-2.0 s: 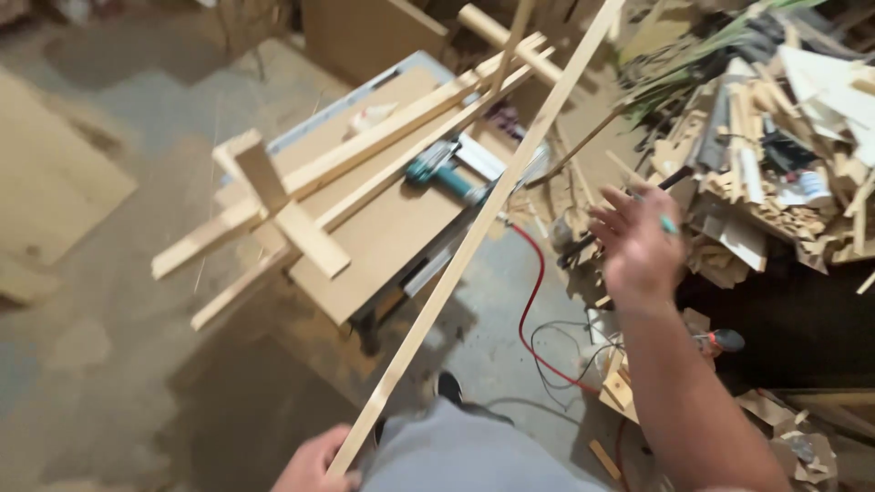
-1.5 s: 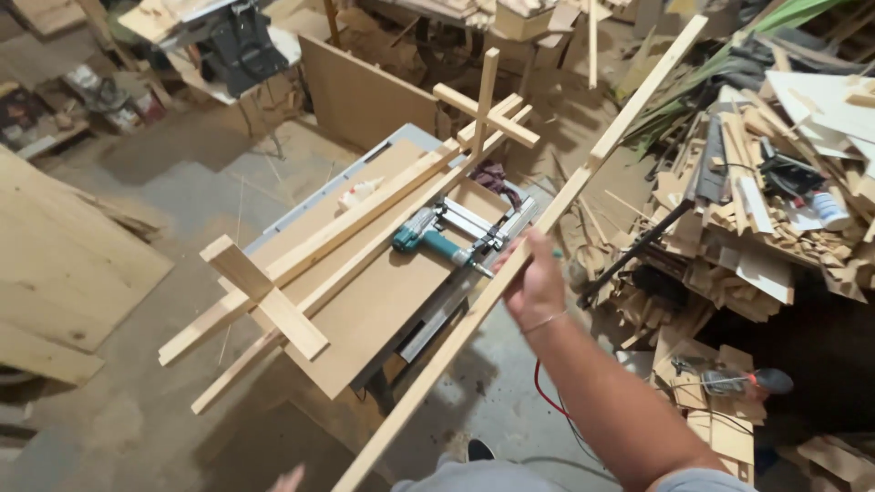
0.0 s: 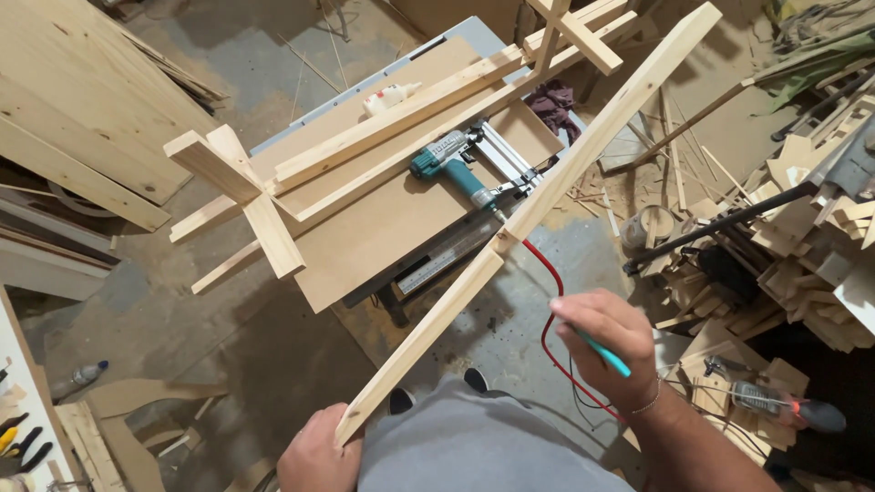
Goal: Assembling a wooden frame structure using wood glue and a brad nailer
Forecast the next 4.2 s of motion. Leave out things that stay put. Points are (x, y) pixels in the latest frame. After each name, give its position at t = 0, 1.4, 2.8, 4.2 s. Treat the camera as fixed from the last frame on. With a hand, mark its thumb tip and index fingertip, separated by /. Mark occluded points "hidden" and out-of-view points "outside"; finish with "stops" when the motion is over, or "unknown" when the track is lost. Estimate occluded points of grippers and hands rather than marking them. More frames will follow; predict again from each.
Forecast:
long notched wooden strip: (489, 260) (485, 261) (494, 276) (475, 281)
teal-handled knife: (577, 332) (574, 337) (575, 321) (599, 288)
left hand: (348, 431)/(349, 419) (362, 428)/(352, 415) (360, 437)/(357, 420) (372, 436)/(367, 440)
right hand: (561, 325)/(556, 308) (558, 334)/(550, 314) (579, 327)/(571, 307) (578, 288)/(574, 278)

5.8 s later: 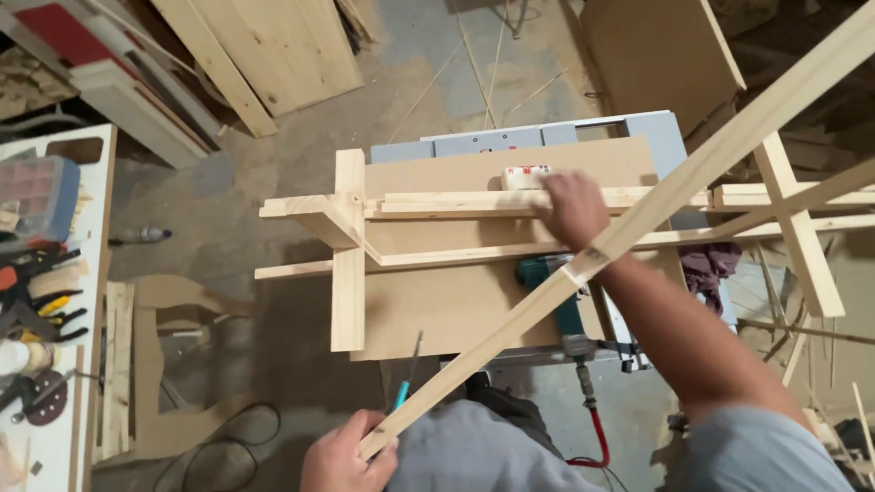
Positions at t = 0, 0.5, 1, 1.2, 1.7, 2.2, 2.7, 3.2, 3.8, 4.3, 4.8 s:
long notched wooden strip: (588, 264) (537, 266) (489, 267) (499, 320) (473, 414) (485, 410) (499, 401) (495, 402) (486, 379) (476, 302) (461, 277)
teal-handled knife: (406, 380) (376, 397) (347, 413) (342, 421) (329, 446) (331, 444) (335, 439) (333, 440) (331, 434) (337, 426) (350, 415)
white wood glue bottle: (526, 178) (521, 137) (566, 284) (607, 418) outside outside outside outside outside (585, 194) (545, 174)
right hand: (531, 211)/(537, 188) (523, 146)/(522, 141) unknown

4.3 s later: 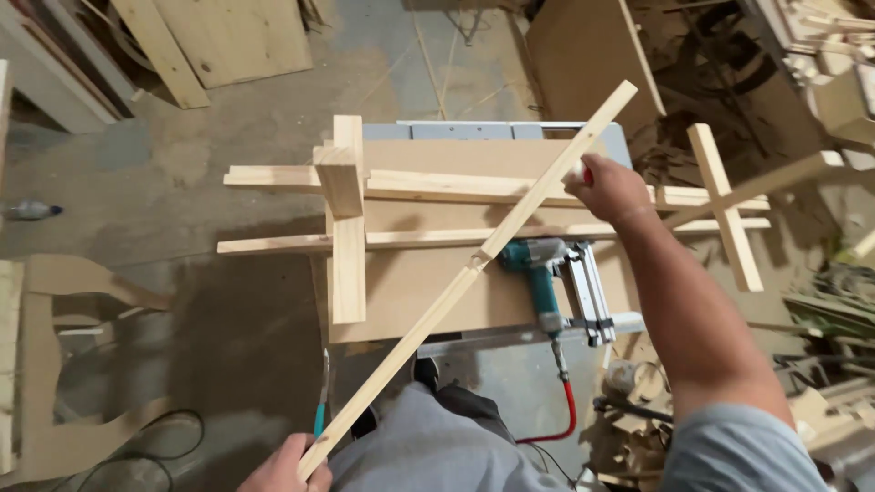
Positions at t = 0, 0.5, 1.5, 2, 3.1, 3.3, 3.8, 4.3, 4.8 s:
long notched wooden strip: (468, 276) (447, 254) (531, 297) (534, 344) (433, 387) (431, 390) (432, 393) (435, 384) (429, 372)
teal-handled knife: (323, 403) (336, 391) (386, 441) (508, 441) (514, 420) (516, 416) (520, 418) (513, 421) (514, 414)
white wood glue bottle: (578, 175) (527, 165) (545, 167) stops
left hand: (311, 477)/(317, 458) (348, 450)/(346, 439) (370, 457)/(378, 434) outside/(334, 472) outside/(287, 490) stops
right hand: (568, 183)/(590, 182) (542, 174)/(519, 150) (399, 416)/(378, 450) (515, 453)/(495, 435) (522, 439)/(518, 426) (524, 437)/(522, 422) (522, 441)/(524, 427) (521, 440)/(521, 428) (521, 437)/(518, 421)

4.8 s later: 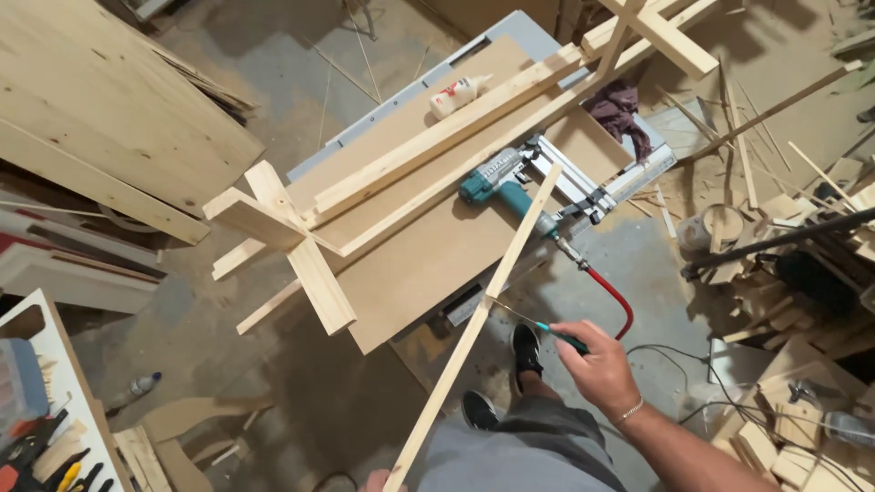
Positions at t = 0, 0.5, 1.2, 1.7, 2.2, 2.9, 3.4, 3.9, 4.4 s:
teal-handled knife: (541, 325) (539, 327) (533, 331) (532, 328) (534, 325) (527, 323) (535, 323) (519, 344) (485, 348)
right hand: (559, 341)/(549, 329) (557, 342)/(548, 330) (552, 344)/(543, 333) (548, 343)/(539, 331) (550, 339)/(540, 329) (544, 332)/(534, 324) (551, 333)/(541, 325) (536, 359)/(526, 348) (493, 365)/(486, 365)

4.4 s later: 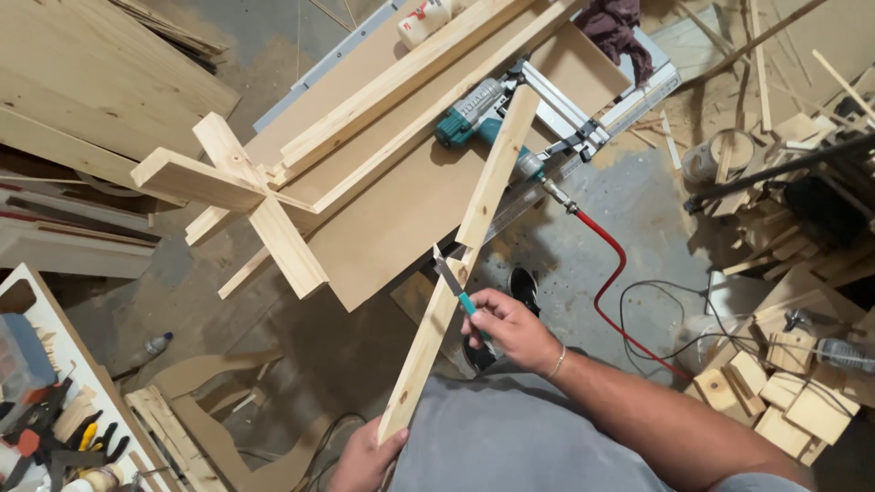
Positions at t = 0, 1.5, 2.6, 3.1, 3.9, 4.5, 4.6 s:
long notched wooden strip: (454, 273) (443, 369) (320, 298) (341, 292) (369, 269) (379, 268) (381, 267)
teal-handled knife: (463, 298) (654, 210) (441, 387) (433, 374) (447, 405) (450, 424) (451, 429)
left hand: (403, 429)/(406, 414) outside outside/(354, 462) outside/(358, 445) outside/(371, 445) outside/(376, 449) outside/(376, 450)
right hand: (472, 315)/(466, 315) (646, 243)/(650, 222) (456, 405)/(439, 382) (440, 390)/(431, 366) (461, 421)/(449, 389) (461, 443)/(447, 416) (463, 441)/(445, 419)

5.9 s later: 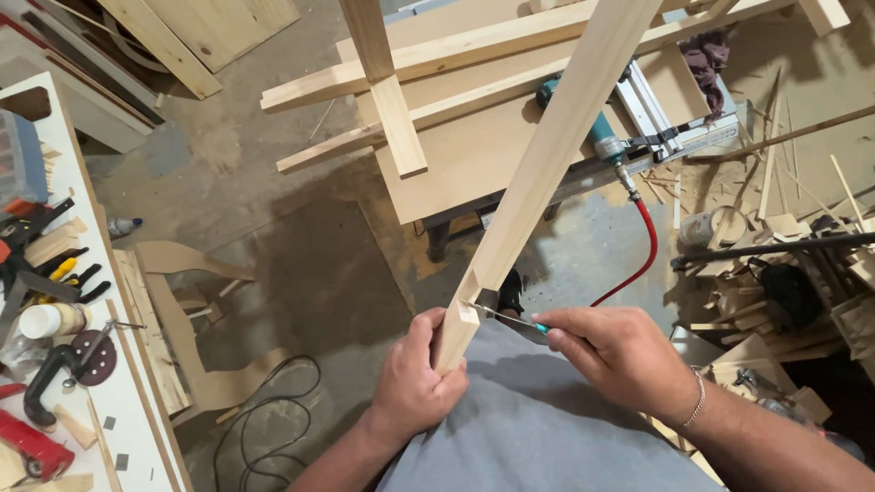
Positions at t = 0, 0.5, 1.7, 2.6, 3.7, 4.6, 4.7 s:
long notched wooden strip: (543, 164) (532, 162) (523, 161) (480, 157) (494, 145) (532, 137) (539, 136)
teal-handled knife: (536, 325) (528, 334) (569, 277) (569, 243) hidden (539, 287) (538, 291)
left hand: (459, 368)/(444, 313) (457, 362)/(445, 312) (460, 359)/(457, 317) (442, 350)/(443, 308) (451, 354)/(445, 310) (456, 364)/(451, 313) (459, 365)/(453, 316)
right hand: (554, 339)/(537, 322) (547, 348)/(530, 328) (572, 292)/(571, 279) (579, 247)/(573, 233) (559, 210)/(536, 191) (553, 292)/(544, 279) (550, 296)/(543, 287)

